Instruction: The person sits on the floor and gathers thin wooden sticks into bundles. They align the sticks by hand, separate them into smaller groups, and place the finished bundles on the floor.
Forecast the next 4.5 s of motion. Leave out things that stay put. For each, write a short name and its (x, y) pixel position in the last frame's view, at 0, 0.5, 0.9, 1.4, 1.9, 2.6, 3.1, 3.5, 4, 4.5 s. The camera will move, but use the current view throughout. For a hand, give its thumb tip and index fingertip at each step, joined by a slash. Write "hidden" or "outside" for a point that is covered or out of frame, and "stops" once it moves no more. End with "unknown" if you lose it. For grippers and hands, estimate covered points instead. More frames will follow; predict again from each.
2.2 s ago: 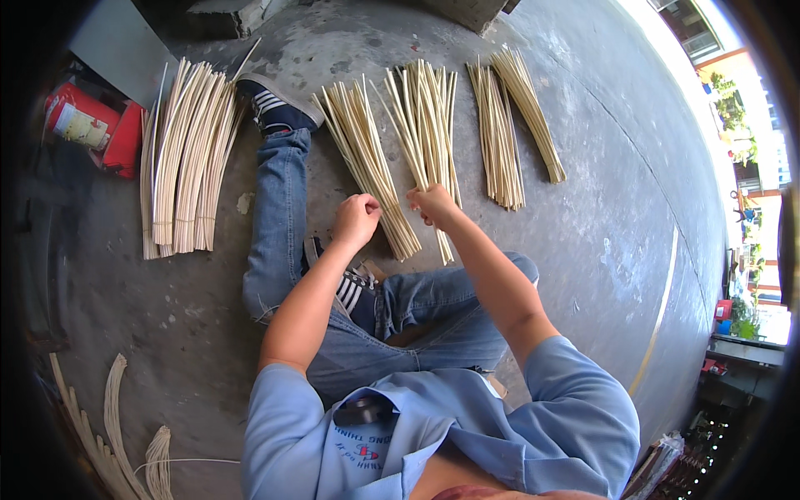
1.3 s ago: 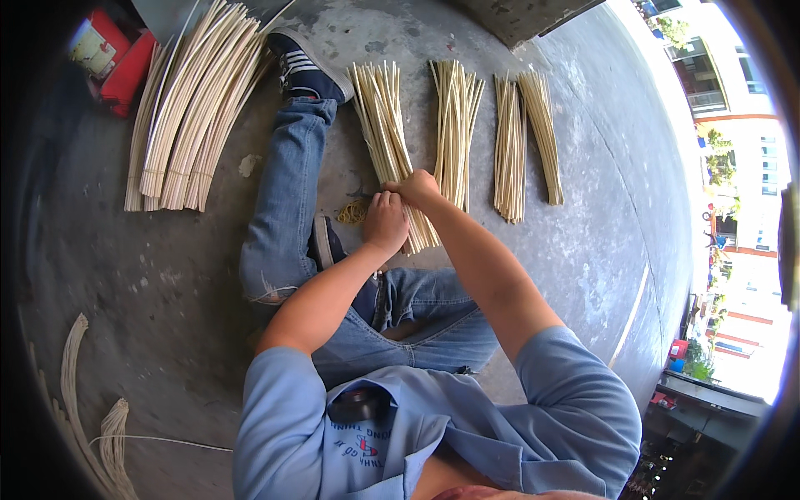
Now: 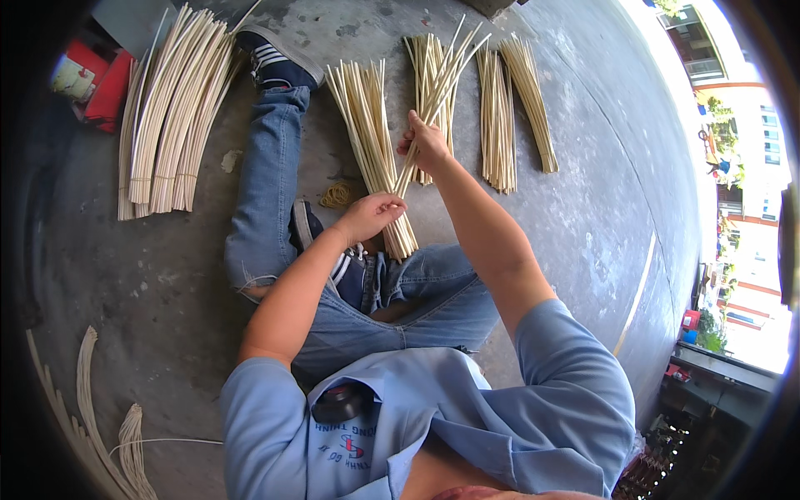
thick bundle of pale sticks: (376, 159) (377, 160) (379, 159) (377, 159) (379, 157) (383, 158) (386, 158) (389, 159) (387, 132) (441, 62)
small handful of thin sticks: (431, 110) (427, 115) (408, 105) (392, 111) (392, 128) hidden hidden hidden hidden hidden
left hand: (402, 209)/(404, 209) (402, 201)/(410, 201) (403, 193)/(411, 192) (409, 197)/(414, 189) (403, 193)/(407, 197) (406, 207)/(404, 204) (405, 206)/(406, 202) (402, 198)/(401, 197) (351, 139)/(332, 133) (500, 140)/(477, 73)
right hand: (411, 110)/(412, 125) (405, 112)/(408, 126) (385, 124)/(389, 135) (383, 138)/(394, 148) (384, 156)/(399, 172) (384, 126)/(395, 134) (390, 140)/(401, 146) (387, 164)/(407, 157) (376, 165)/(373, 157) (409, 182)/(453, 92)

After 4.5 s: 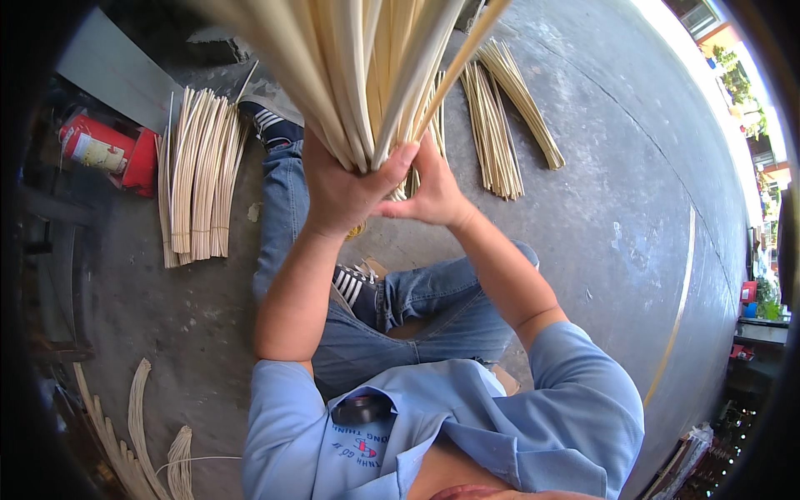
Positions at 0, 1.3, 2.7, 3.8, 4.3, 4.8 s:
thick bundle of pale sticks: (362, 100) (278, 187) (388, 175) (163, 148) (176, 180) (169, 188)
left hand: (412, 151)/(377, 102) (359, 199)/(326, 177) (415, 209)/(398, 190) (165, 176)/(144, 179) (176, 178)/(157, 182) (267, 180)/(266, 177)
right hand: (371, 207)/(392, 119) (376, 238)/(387, 189) (378, 223)/(378, 205) (427, 226)/(429, 218) (474, 201)/(480, 194) (541, 148)/(556, 136)

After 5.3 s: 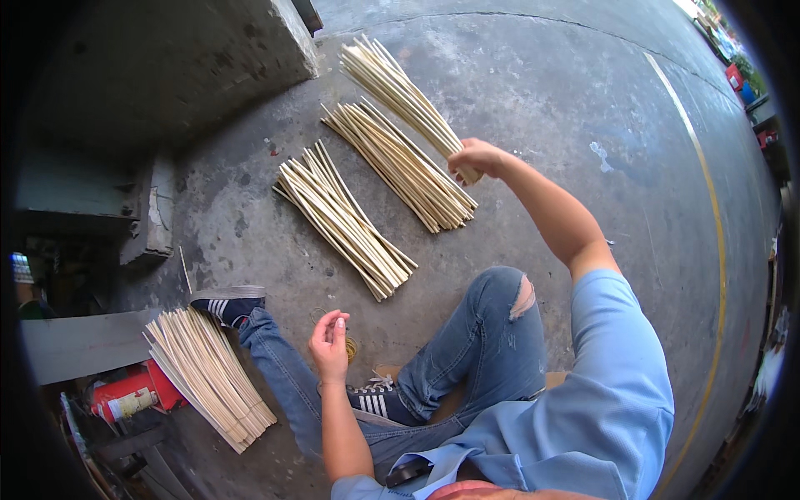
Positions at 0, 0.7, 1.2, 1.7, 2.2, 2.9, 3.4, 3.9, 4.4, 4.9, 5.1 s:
slim bundle of pale sticks: (415, 110) (281, 388) (285, 408) (282, 407) (276, 402) (267, 402) (257, 399) (250, 402) (235, 388) (250, 386) (262, 382)
left hand: (341, 319)/(339, 311) (298, 393)/(295, 356) (307, 395)/(304, 366) (291, 373)/(295, 361) (288, 362)/(294, 358) (280, 357)/(286, 355) (256, 360)/(265, 360) (250, 358)/(258, 359) (217, 380)/(224, 378) (263, 376)/(264, 370) (283, 376)/(279, 369)
right hand: (448, 168)/(445, 159) (382, 412)/(370, 393) (386, 422)/(382, 419) (406, 413)/(400, 412) (401, 406)/(396, 401) (390, 393)/(386, 395) (357, 385)/(356, 387) (360, 394)/(352, 397) (397, 364)/(398, 362) (360, 327)/(367, 315) (356, 269)/(369, 225)

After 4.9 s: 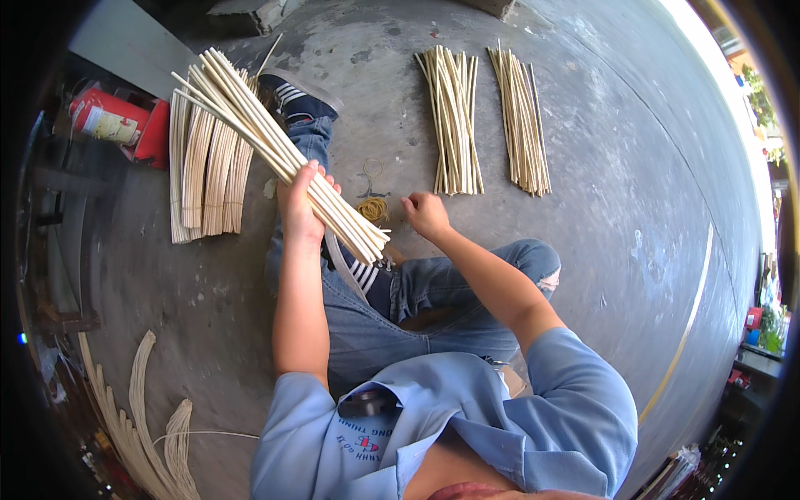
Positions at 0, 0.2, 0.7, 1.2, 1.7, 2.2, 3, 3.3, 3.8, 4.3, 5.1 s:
slim bundle of pale sticks: (288, 162) (300, 170) (333, 165) (371, 167) (370, 172) (407, 184) (406, 205) stops
loose bundle of yellowish sticks: (454, 120) (454, 120) (471, 103) (480, 107) (477, 113) (493, 120) stops
left hand: (312, 162)/(310, 161) (325, 179)/(320, 175) (360, 188)/(355, 177) (393, 190)/(388, 179) (392, 201)/(388, 188) (412, 201)/(417, 199) (412, 226)/(414, 220) stops
right hand: (399, 204)/(408, 202) (433, 160)/(471, 139) (483, 160)/(509, 150) (491, 166)/(511, 152) (477, 157)/(518, 140) (422, 205)/(415, 204) (422, 211)/(419, 217) (428, 209)/(422, 218) (440, 208)/(434, 218) (435, 206)/(430, 216) (430, 211)/(428, 220)

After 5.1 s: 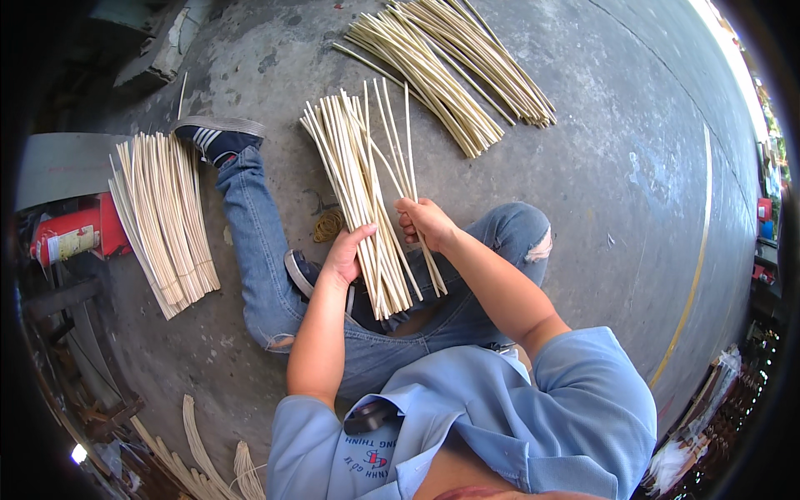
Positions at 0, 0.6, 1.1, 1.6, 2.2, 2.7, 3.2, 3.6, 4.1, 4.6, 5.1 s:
right hand: (392, 202)/(394, 212) (389, 214)/(390, 223) (382, 212)/(386, 220) (392, 213)/(390, 220) (384, 222)/(384, 223) (391, 216)/(387, 221) (381, 226)/(383, 229) (381, 224)/(385, 231) (382, 222)/(385, 226) (375, 238)/(373, 231) (372, 248)/(370, 241)

